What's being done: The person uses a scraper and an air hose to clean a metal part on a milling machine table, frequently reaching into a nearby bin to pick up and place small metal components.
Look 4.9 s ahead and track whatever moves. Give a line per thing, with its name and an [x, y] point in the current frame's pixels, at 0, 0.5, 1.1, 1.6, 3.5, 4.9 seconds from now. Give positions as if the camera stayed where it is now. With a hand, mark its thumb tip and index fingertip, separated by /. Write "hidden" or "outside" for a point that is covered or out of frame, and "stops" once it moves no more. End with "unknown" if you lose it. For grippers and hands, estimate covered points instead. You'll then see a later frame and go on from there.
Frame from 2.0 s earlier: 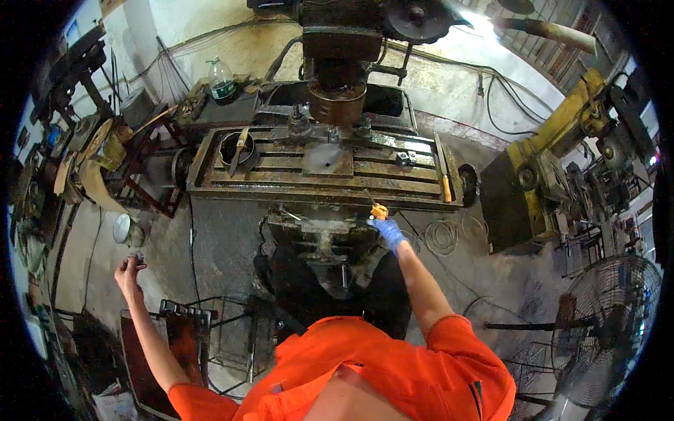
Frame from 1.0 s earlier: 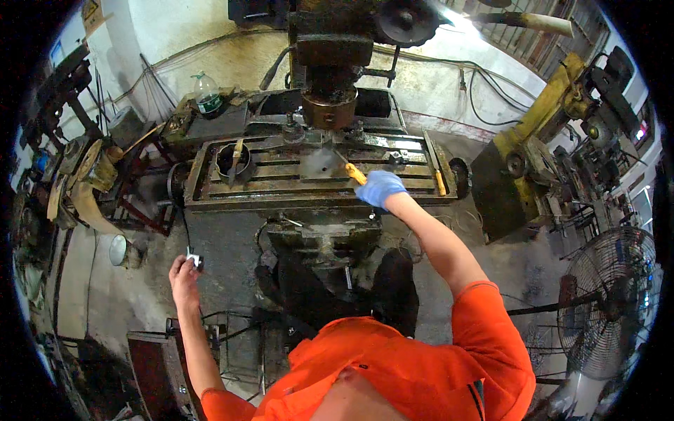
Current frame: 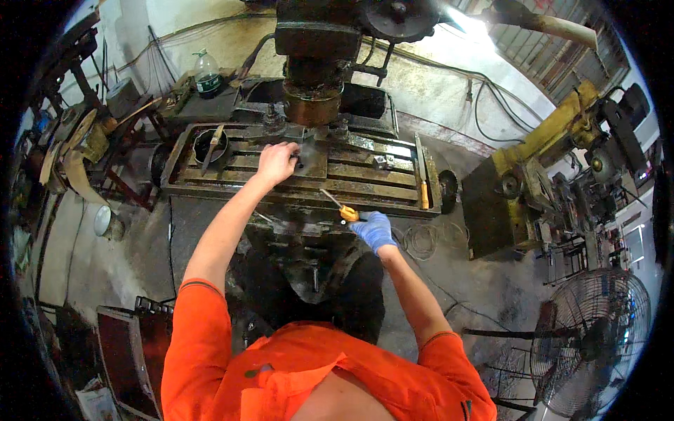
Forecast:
wooden-handled oil brush: [213, 147] [213, 147] [213, 147] [213, 147] [280, 133] [294, 151]
long machine feed lever: [542, 25] [542, 25] [517, 64] [500, 86] [481, 98] [469, 120]
small metal block: [295, 155] [305, 136] stops
left hand: [293, 160]/[296, 150] [305, 144]/[300, 135] [303, 143]/[292, 139] [306, 141]/[298, 136] [277, 140]/[276, 137] [275, 160]/[275, 155]
right hand: [350, 227]/[359, 221] [408, 242]/[412, 238] [590, 104]/[572, 79] [562, 134]/[543, 122] [536, 156]/[515, 133] [504, 179]/[491, 152]

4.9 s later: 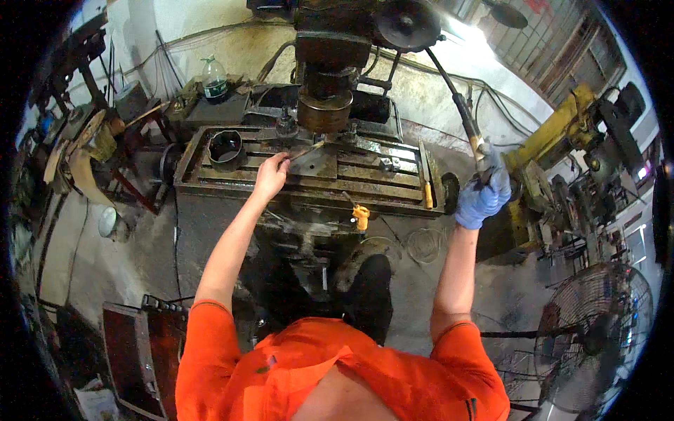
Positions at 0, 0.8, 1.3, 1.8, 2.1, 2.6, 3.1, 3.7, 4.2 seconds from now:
yellow air blow gun: [360, 216] [360, 216] [360, 216] [360, 216] [355, 216] [375, 202] [332, 151] [300, 252] [287, 259]
wooden-handled oil brush: [304, 152] [311, 146] [304, 142] [231, 132] [227, 141] [226, 147] stops
long machine feed lever: [468, 121] [490, 101] hidden hidden hidden [522, 26] stops
small metal block: [320, 138] [320, 138] [320, 138] [320, 138] [320, 138] [320, 138] [300, 174] [279, 215] [121, 331]
left hand: [286, 161]/[285, 156] [293, 156]/[291, 152] [291, 149]/[290, 147] [220, 147]/[218, 141] [224, 162]/[218, 155] [191, 214]/[191, 201] [214, 223]/[212, 212] [259, 222]/[266, 210] [123, 324]/[118, 316]
right hand: [501, 172]/[488, 149] [535, 139]/[533, 127] unknown

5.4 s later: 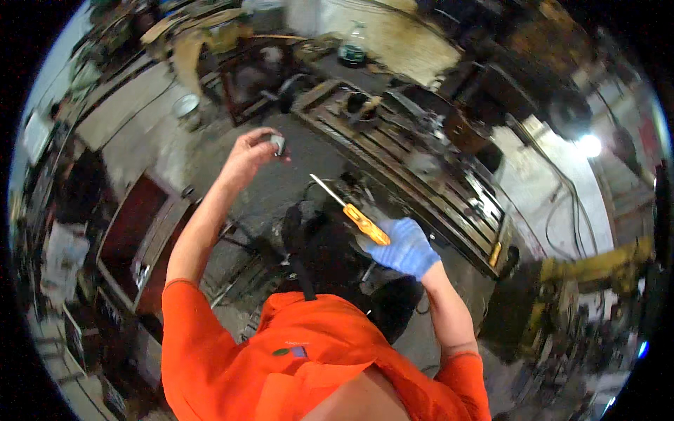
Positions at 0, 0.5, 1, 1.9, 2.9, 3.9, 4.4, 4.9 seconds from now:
yellow air blow gun: [361, 221] [486, 223] [435, 235] stops
long machine feed lever: [637, 168] [637, 168] [637, 168] [637, 168] [587, 200] [587, 205] [577, 210] [569, 208]
small metal block: [277, 144] [409, 157] [426, 162] [433, 149] [434, 151] [434, 152] [413, 147] [319, 137]
left hand: [274, 144]/[280, 135] [412, 172]/[404, 155] [421, 166]/[426, 159] [429, 154]/[428, 143] [432, 156]/[422, 150] [432, 155]/[421, 150] [415, 153]/[418, 143] [326, 146]/[329, 135]
right hand: [361, 242]/[378, 240] [469, 234]/[473, 231] [426, 241]/[433, 246] [625, 217]/[630, 203] [604, 261]/[591, 249] [597, 262]/[591, 241] [584, 265]/[574, 246] [571, 265]/[562, 249]

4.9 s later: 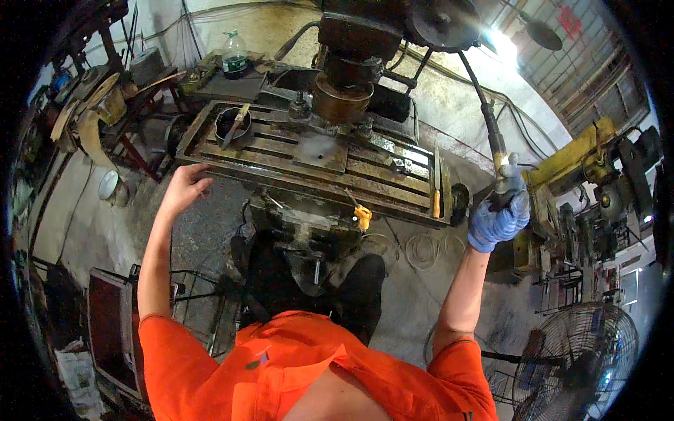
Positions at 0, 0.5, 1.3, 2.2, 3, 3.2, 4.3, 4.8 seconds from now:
yellow air blow gun: [362, 216] [362, 216] [362, 216] [362, 216] [416, 195] [356, 186] [396, 191] [362, 213]
long machine feed lever: [492, 128] [485, 124] [524, 111] [556, 62] stops
small metal block: [202, 175] [132, 218] [135, 331] hidden hidden hidden hidden hidden
small metal block: hidden hidden hidden [105, 309] [158, 210] [183, 206] [321, 139] [327, 134]
left hand: [210, 180]/[211, 167] [137, 219]/[136, 209] [139, 328]/[131, 326] [100, 311]/[102, 305] [154, 193]/[163, 198] [181, 197]/[185, 199] [317, 149]/[321, 136] [323, 143]/[325, 134]
right hand: [520, 193]/[503, 178] [498, 176]/[506, 161] [562, 160]/[567, 155] [460, 206]/[451, 200] [394, 213]/[401, 204] [360, 211]/[373, 202] [391, 208]/[393, 204] [363, 225]/[372, 222]

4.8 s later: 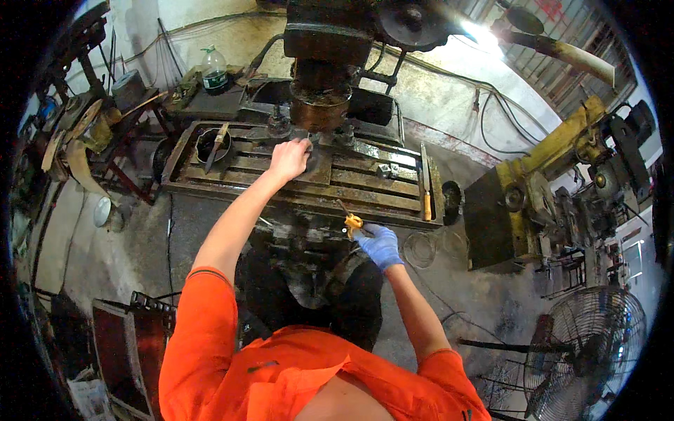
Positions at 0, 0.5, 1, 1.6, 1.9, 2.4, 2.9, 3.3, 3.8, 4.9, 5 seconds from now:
wooden-handled oil brush: [217, 146] [217, 146] [217, 146] [217, 146] [218, 141] [279, 141] [297, 140] [307, 153] [306, 154] [307, 147] [308, 145]
long machine feed lever: [553, 47] [553, 47] [484, 105] [483, 110] [492, 116] [489, 110] [489, 118] [480, 125] [475, 129] [507, 107] [508, 102]
small metal block: [309, 146] [313, 138] [310, 139] [299, 136] [313, 140] stops
left hand: [306, 155]/[308, 145] [313, 145]/[303, 136] [313, 147]/[300, 143] [304, 144]/[297, 132] [219, 154]/[206, 135] [261, 149]/[261, 145] [287, 145]/[288, 141] [287, 158]/[288, 153] [286, 162]/[288, 158] [288, 153]/[288, 153] [288, 153]/[289, 152]
right hand: [355, 235]/[364, 230] [510, 155]/[512, 145] [568, 196]/[539, 172] [552, 185]/[525, 164] [557, 184]/[531, 167] [552, 178]/[527, 155] [538, 184]/[516, 165] [530, 190]/[504, 176] [516, 197]/[493, 180] [560, 160]/[546, 143] [561, 156]/[550, 142]

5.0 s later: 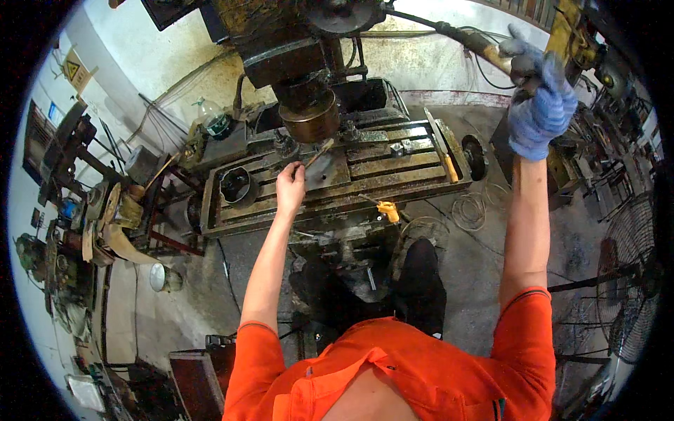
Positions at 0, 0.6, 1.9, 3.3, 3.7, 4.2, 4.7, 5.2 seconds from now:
yellow air blow gun: [388, 210] [388, 210] [359, 186] [322, 265] [329, 266] [340, 262] [335, 269] [315, 274]
wooden-handled oil brush: [318, 154] [292, 158] [241, 185] stops
long machine feed lever: [469, 39] hidden outside stops
small metal block: hidden hidden hidden hidden hidden [226, 375] [197, 373] [247, 265]
left hand: [303, 167]/[304, 166] [276, 176]/[275, 173] [237, 260]/[234, 248] [201, 353]/[194, 344] [239, 386]/[236, 381] [231, 381]/[229, 373] [198, 374]/[194, 370] [250, 266]/[244, 267]

